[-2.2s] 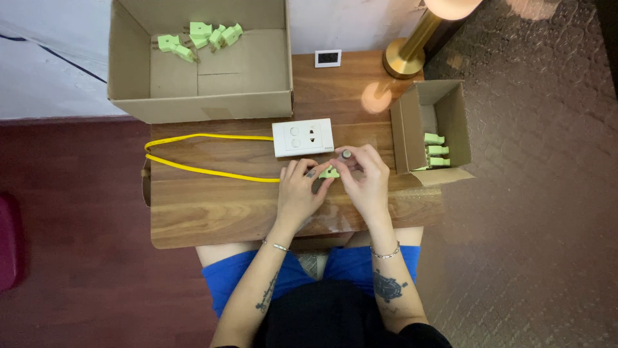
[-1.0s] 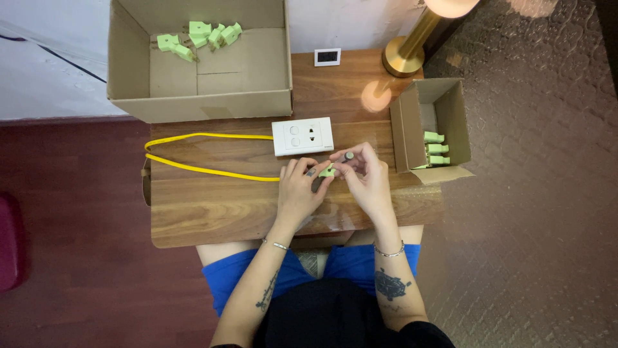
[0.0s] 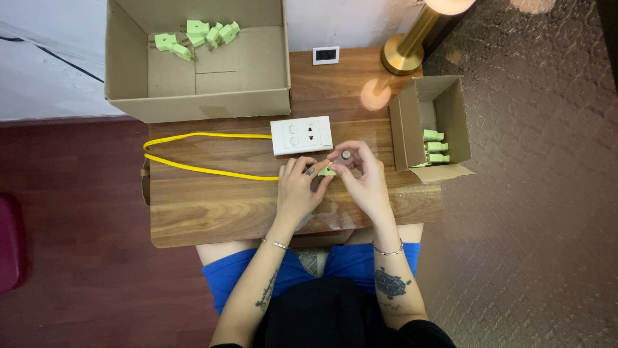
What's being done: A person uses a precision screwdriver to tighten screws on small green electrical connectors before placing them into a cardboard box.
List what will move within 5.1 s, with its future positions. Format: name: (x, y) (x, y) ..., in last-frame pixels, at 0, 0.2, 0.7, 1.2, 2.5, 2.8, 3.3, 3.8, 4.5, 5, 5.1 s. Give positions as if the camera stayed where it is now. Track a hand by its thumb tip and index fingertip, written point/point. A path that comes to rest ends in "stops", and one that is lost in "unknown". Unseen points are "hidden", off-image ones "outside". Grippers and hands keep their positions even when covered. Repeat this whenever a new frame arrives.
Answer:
right hand: (330, 163)/(337, 146) (334, 162)/(339, 152) (332, 164)/(337, 139) (340, 157)/(332, 144) (338, 159)/(339, 150) (342, 157)/(332, 148) (332, 162)/(335, 150) (337, 158)/(338, 150) (332, 162)/(336, 154) (329, 167)/(333, 144) (326, 166)/(334, 152)

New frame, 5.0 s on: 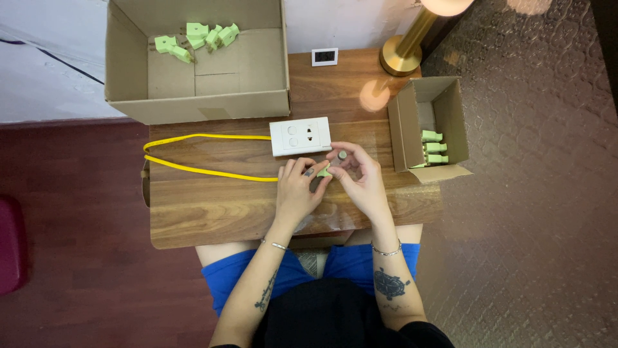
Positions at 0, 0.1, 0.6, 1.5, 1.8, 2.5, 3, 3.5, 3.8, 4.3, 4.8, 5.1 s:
clear-handled screwdriver: (338, 159) (340, 161) (337, 157) (337, 159) (339, 162) (340, 165) (339, 162) (358, 158) (364, 150) stops
left hand: (329, 178)/(326, 165) (329, 179)/(327, 166) (329, 178)/(327, 164) (329, 178)/(327, 165) (329, 179)/(326, 167) (329, 179)/(327, 165) (330, 179)/(327, 165) (330, 178)/(328, 165) (331, 178)/(327, 164) (329, 176)/(326, 164) (329, 191)/(326, 174) (326, 186)/(327, 172)
right hand: (328, 167)/(332, 144) (326, 166)/(333, 152) (338, 159)/(331, 145) (328, 167)/(333, 142) (326, 167)/(335, 156) (324, 169)/(338, 152) (329, 165)/(333, 156) (354, 160)/(359, 160) (365, 165)/(365, 162) (351, 169)/(342, 161) (357, 166)/(347, 159) (340, 174)/(336, 169)

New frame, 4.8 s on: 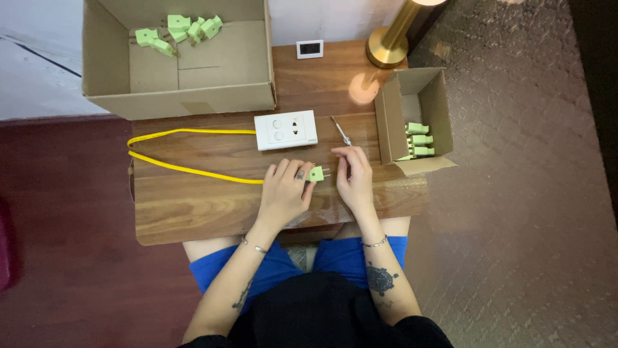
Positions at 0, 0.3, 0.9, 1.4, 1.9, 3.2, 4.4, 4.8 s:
green plug cover: (316, 174) (315, 172) (313, 169) (313, 169) (314, 169) (325, 151) stops
left hand: (315, 184)/(312, 166) (312, 179)/(313, 165) (298, 177)/(298, 165) (296, 174)/(297, 173) stops
right hand: (343, 158)/(332, 152) (326, 166)/(322, 161) (313, 175)/(317, 163) (312, 179)/(315, 161) (313, 179)/(315, 162) (334, 154)/(330, 143) (341, 155)/(330, 145) (330, 156)/(324, 150)

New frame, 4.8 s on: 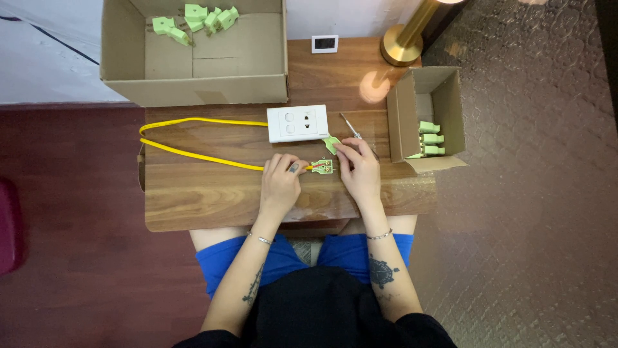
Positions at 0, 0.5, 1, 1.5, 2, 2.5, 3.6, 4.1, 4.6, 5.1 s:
left hand: (304, 167)/(305, 169) (305, 167)/(305, 168) (305, 167)/(305, 168) (305, 167)/(306, 168) (305, 168)/(306, 168) (304, 167)/(306, 168) (305, 167)/(306, 169) (304, 168)/(305, 168) (302, 167)/(305, 168) (292, 160)/(294, 160)
right hand: (340, 153)/(334, 146) (340, 152)/(337, 147) (345, 159)/(340, 152) (341, 165)/(338, 163) (340, 164)/(339, 164) (346, 161)/(345, 158) (337, 172)/(336, 168) (342, 166)/(339, 162) (337, 168)/(333, 163) (333, 172)/(332, 163)

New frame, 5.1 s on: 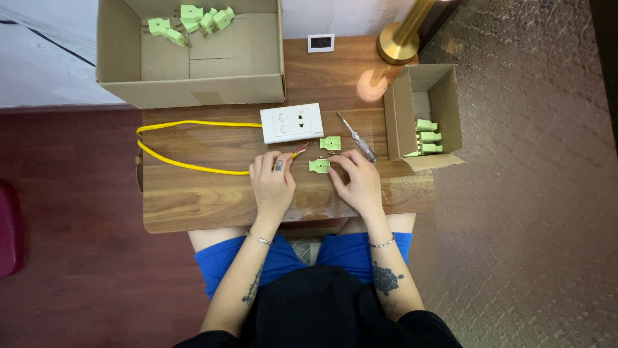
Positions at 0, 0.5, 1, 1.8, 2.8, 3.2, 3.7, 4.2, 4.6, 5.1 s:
left hand: (289, 159)/(291, 160) (292, 151)/(295, 149) (288, 151)/(286, 149) (323, 175)/(319, 163) (320, 173)/(318, 162) (301, 160)/(302, 176) (302, 168)/(300, 184) (321, 175)/(314, 161) stops
right hand: (331, 171)/(329, 162) (330, 170)/(329, 162) (330, 170)/(329, 161) (338, 163)/(335, 159) (341, 161)/(337, 158) (348, 158)/(341, 171) (359, 158)/(344, 173) (341, 160)/(341, 158) (342, 161)/(342, 161) (332, 168)/(333, 168)

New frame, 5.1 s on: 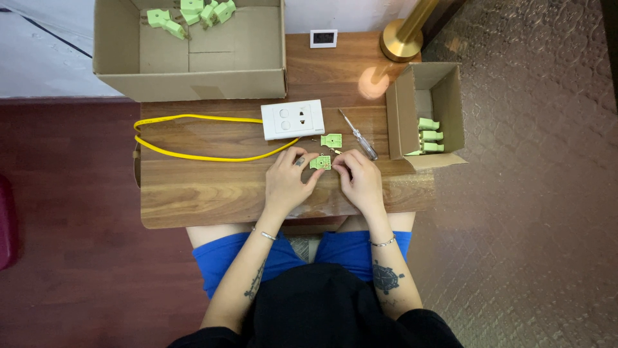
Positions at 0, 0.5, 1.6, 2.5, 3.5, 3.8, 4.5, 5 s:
right hand: (333, 165)/(334, 166) (334, 164)/(334, 164) (341, 156)/(342, 153) (340, 156)/(340, 153) (343, 157)/(340, 156) (338, 160)/(334, 159) (339, 158)/(333, 158) (343, 149)/(338, 142)

